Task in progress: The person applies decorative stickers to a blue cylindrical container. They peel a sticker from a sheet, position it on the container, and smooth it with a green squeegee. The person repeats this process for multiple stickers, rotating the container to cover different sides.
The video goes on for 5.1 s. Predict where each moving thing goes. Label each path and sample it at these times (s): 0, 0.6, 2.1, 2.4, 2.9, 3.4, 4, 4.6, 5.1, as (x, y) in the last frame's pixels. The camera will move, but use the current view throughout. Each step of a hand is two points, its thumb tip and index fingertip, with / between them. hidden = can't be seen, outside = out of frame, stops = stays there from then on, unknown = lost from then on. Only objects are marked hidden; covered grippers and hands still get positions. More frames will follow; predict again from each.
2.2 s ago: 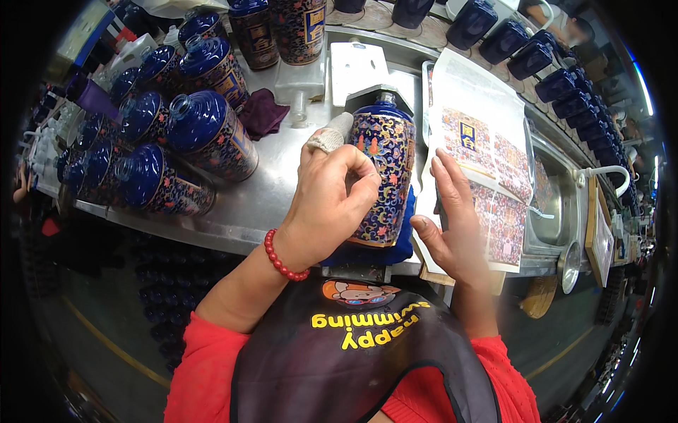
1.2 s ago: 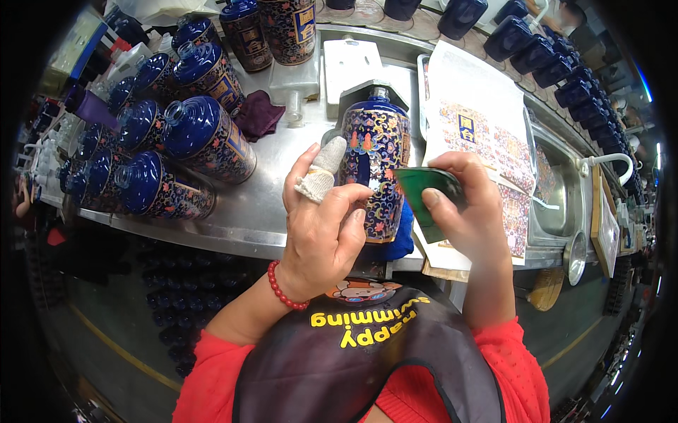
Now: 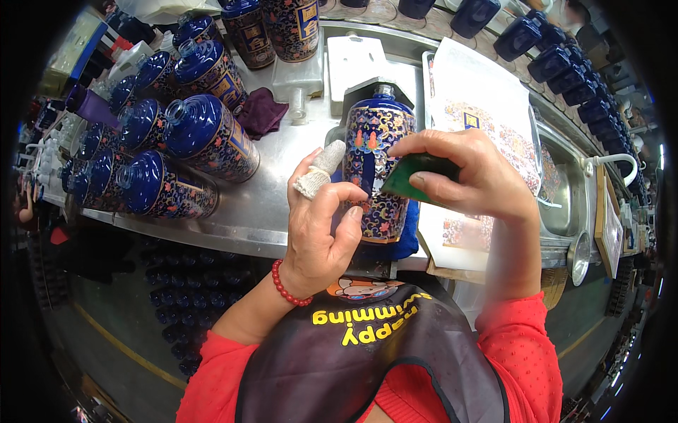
green squeegee: (416, 178) (437, 187) hidden hidden hidden hidden hidden (429, 183) (423, 204)
left hand: (351, 214)/(359, 198) (373, 199)/(371, 184) (390, 235)/(368, 169) (392, 203)/(367, 137) (396, 183)/(371, 119) (392, 168)/(376, 109) (377, 200)/(339, 130) (385, 241)/(338, 153) (385, 252)/(344, 159)
right hand: (419, 184)/(396, 155) (439, 191)/(430, 161) (407, 181)/(404, 132) (401, 182)/(409, 127) (401, 181)/(416, 124) (404, 174)/(415, 123) (397, 188)/(411, 125) (402, 212)/(419, 137) (395, 242)/(415, 146)

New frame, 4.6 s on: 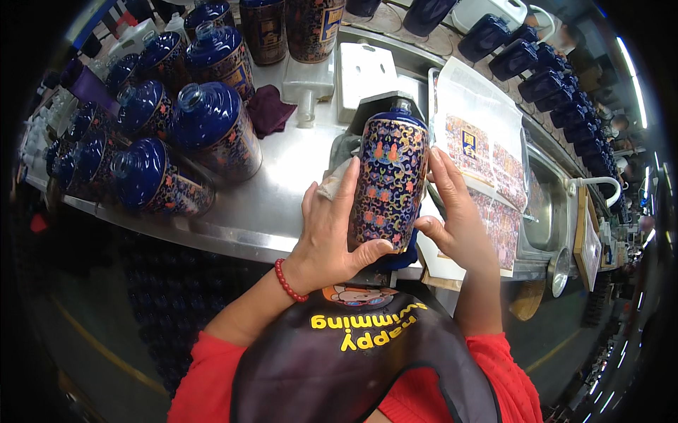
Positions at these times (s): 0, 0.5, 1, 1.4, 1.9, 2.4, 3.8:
green squeegee: (435, 198) (427, 217) stops
left hand: (391, 251)/(350, 161) (390, 262)/(356, 168) (385, 254)/(355, 169) (394, 279)/(391, 208) (399, 264)/(390, 196) (409, 237)/(396, 165) (421, 195)/(395, 119)
right hand: (408, 224)/(428, 153) (398, 252)/(423, 161) (399, 255)/(423, 160) (396, 254)/(421, 162) (394, 254)/(420, 164) stops

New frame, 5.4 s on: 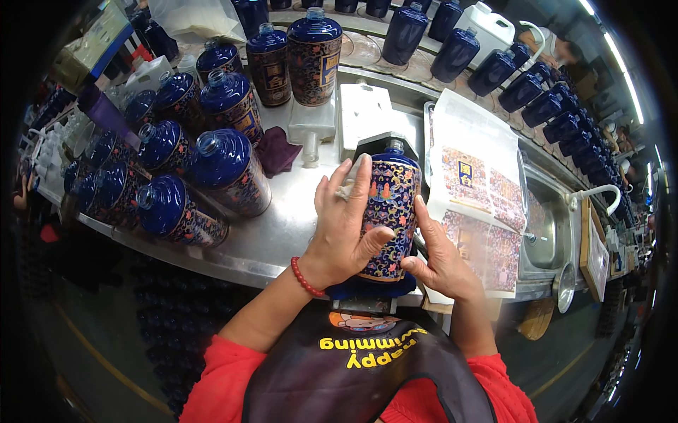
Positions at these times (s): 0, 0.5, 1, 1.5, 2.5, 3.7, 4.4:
green squeegee: (420, 244) (422, 245) (419, 250) (433, 206) (428, 184) (417, 258) hidden
left hand: (397, 239)/(368, 159) (364, 246)/(352, 190) (374, 269)/(349, 197) (382, 272)/(354, 207) (386, 272)/(361, 211) (375, 292)/(353, 219) (380, 264)/(376, 201)
right hand: (397, 265)/(417, 198) (403, 262)/(417, 204) (393, 278)/(414, 207) (407, 241)/(403, 194) (399, 224)/(396, 167) (417, 266)/(410, 250) (386, 292)/(400, 251)

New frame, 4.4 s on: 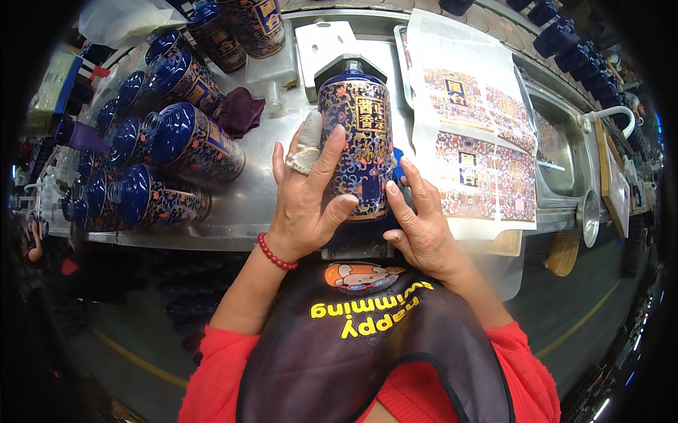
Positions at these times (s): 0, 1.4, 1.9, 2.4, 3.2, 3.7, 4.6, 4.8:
left hand: (359, 202)/(343, 132) (350, 222)/(313, 133) (351, 184)/(317, 104) (350, 185)/(316, 99) (349, 181)/(317, 96) (351, 183)/(318, 96) (342, 222)/(324, 112) (347, 211)/(325, 103)
right hand: (384, 234)/(383, 184) (415, 163)/(411, 122) (374, 179)/(386, 103) (378, 194)/(381, 106) (380, 213)/(381, 109) (379, 221)/(384, 107) (384, 214)/(386, 105) (384, 210)/(382, 102)

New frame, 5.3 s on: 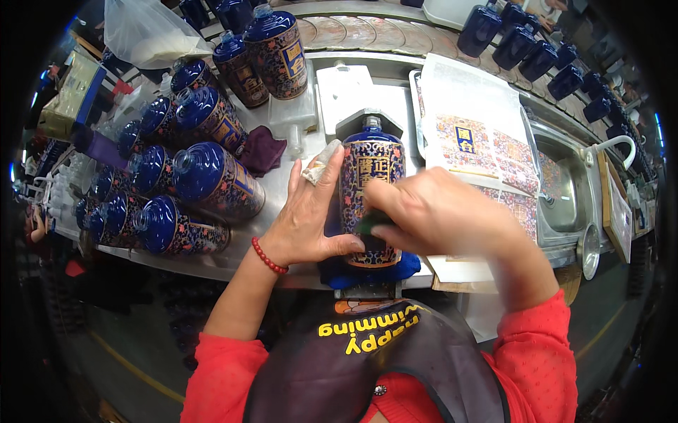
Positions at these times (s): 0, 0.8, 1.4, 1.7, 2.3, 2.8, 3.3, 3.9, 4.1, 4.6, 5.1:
green squeegee: (373, 225) (365, 169) (408, 124) (427, 179) hidden hidden hidden hidden hidden hidden hidden
left hand: (363, 254)/(338, 152) (378, 268)/(338, 201) (374, 266)/(333, 200) (375, 267)/(331, 194) (362, 267)/(331, 212) (365, 288)/(370, 266) (363, 288)/(362, 260) (362, 286)/(358, 251) (367, 287)/(362, 246) (380, 283)/(358, 203) (393, 268)/(362, 183)
right hand: (388, 210)/(394, 191) (373, 202)/(375, 194) (396, 155)/(401, 145) (428, 199)/(426, 170) (388, 262)/(401, 216) stops

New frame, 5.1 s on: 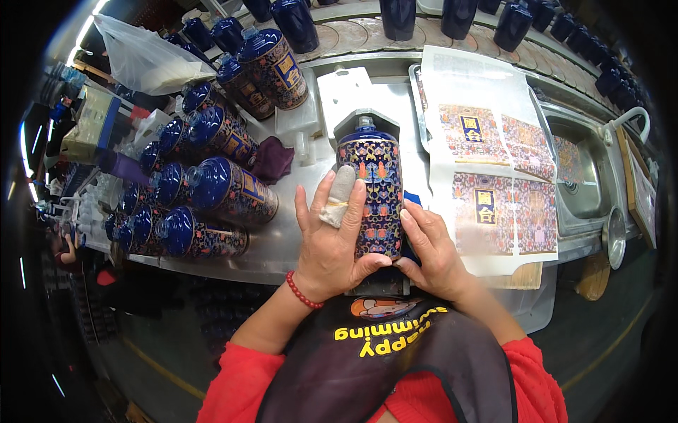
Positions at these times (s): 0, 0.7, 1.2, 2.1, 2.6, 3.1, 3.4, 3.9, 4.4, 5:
left hand: (394, 264)/(359, 181) (398, 230)/(351, 145) (399, 223)/(352, 140) (381, 229)/(356, 148) (388, 267)/(368, 188) (392, 277)/(374, 197) (400, 288)/(386, 211) (385, 307)/(378, 249) (379, 299)/(369, 248) (388, 293)/(387, 263)
right hand: (400, 259)/(402, 213) (401, 227)/(411, 166) (383, 203)/(384, 145) (384, 212)/(381, 156) (388, 238)/(382, 181) (391, 242)/(386, 185) (391, 246)/(395, 182) unknown

